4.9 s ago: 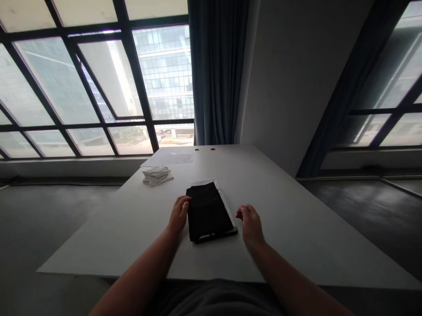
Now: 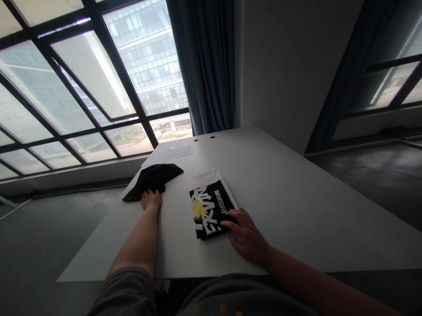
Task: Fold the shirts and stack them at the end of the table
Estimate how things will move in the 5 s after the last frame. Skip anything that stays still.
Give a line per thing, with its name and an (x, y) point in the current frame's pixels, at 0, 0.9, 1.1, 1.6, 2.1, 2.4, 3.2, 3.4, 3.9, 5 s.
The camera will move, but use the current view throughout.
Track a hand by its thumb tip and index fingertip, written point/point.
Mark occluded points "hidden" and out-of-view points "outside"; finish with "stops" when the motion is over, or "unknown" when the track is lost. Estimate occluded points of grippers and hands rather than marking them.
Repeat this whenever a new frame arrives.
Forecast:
black shirt with yellow and white print: (211, 210) (217, 221) (217, 220) (209, 209) (226, 206) (223, 209) (216, 209) (216, 213) (217, 212) (213, 218)
left hand: (158, 190)/(150, 188) (199, 212)/(206, 201) (209, 223)/(208, 206) (191, 213)/(191, 208) (196, 219)/(196, 202) (197, 218)/(194, 204) (191, 211)/(196, 205) unknown

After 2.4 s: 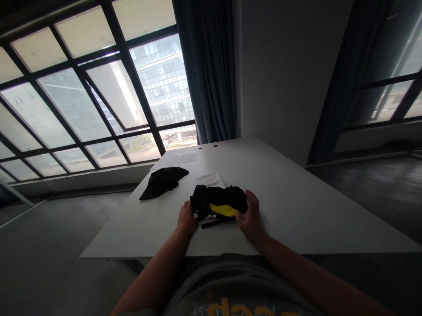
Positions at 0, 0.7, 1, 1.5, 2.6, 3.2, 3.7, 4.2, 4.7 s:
black shirt with yellow and white print: (219, 201) (213, 202) (213, 203) (214, 203) (210, 205) (210, 205) (213, 206) (183, 188) (164, 177)
left hand: (197, 213)/(196, 201) (192, 206)/(197, 202) unknown
right hand: (239, 211)/(242, 195) (231, 225)/(220, 216) (231, 225)/(220, 217) (231, 224)/(222, 217) (237, 209)/(237, 211) (238, 208)/(240, 212) (251, 202)/(249, 206) (241, 207)/(243, 212) (236, 211)/(238, 216)

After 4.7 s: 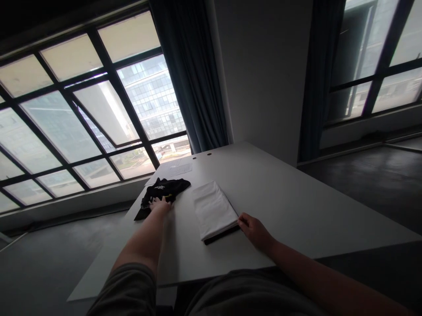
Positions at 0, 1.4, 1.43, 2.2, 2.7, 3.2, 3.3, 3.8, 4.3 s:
left hand: (170, 200)/(163, 196) (201, 209)/(201, 200) (205, 212)/(206, 202) (226, 229)/(224, 228) (223, 230)/(223, 229) (221, 232)/(227, 231) (219, 229)/(224, 228) (217, 231)/(220, 222) (193, 219)/(195, 208)
right hand: (238, 221)/(240, 226) (236, 220)/(230, 217) (236, 220)/(230, 218) (237, 231)/(238, 230) (229, 231)/(236, 238) (229, 231)/(233, 240) (230, 232)/(232, 239) (238, 221)/(243, 232) (246, 210)/(251, 221)

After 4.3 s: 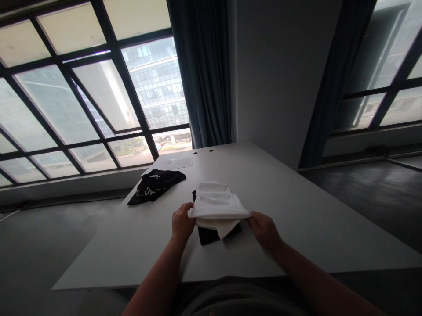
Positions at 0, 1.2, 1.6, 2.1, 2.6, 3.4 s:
white shirt: (218, 206) (237, 219) (233, 216) (229, 216) (227, 215) hidden
left hand: (190, 217)/(193, 206) (204, 215)/(203, 206) (190, 207)/(189, 210) (192, 220)/(195, 212) (196, 211)/(194, 218) unknown
right hand: (248, 214)/(251, 225) (245, 194)/(241, 193) (225, 221)/(219, 214) (225, 212)/(225, 216) (212, 172)/(213, 174) (216, 135)/(217, 140)

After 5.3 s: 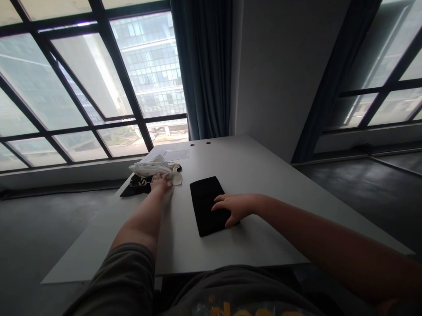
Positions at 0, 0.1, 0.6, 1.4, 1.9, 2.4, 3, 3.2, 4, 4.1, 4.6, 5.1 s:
white shirt: (156, 169) (157, 170) (155, 171) (145, 171) (143, 175) stops
plain black shirt: (210, 205) (210, 205) (210, 205) (210, 205) (210, 205) (214, 203) (213, 203) (213, 203) (204, 203) (203, 202) (198, 197) (192, 201)
left hand: (173, 184)/(167, 175) (176, 185)/(171, 173) (172, 181)/(165, 175) (139, 189)/(138, 184) (146, 200)/(140, 189) (180, 197)/(178, 192) (218, 233)/(213, 208) (212, 222)/(210, 212) (193, 217)/(199, 210) (189, 210)/(191, 206) (164, 211)/(167, 199) (193, 213)/(194, 202)
right hand: (229, 230)/(213, 211) (230, 239)/(212, 215) (226, 234)/(214, 216) (227, 232)/(215, 217) (227, 230)/(216, 217) (224, 199)/(220, 200) (230, 216)/(228, 200) (231, 216)/(226, 201) (215, 229)/(210, 215) (209, 225)/(207, 212) (228, 200)/(228, 193) (226, 204)/(223, 186)

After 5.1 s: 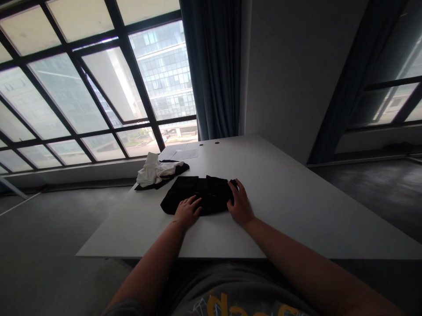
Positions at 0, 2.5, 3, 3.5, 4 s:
plain black shirt: (199, 195) (156, 168) stops
left hand: (201, 206)/(202, 197) (165, 174)/(158, 169) (167, 200)/(163, 195) (174, 222)/(173, 211) (205, 221)/(202, 208)
right hand: (231, 199)/(228, 181) (231, 205)/(229, 204) (229, 210)/(224, 209) (229, 226)/(222, 215) (238, 229)/(231, 216)

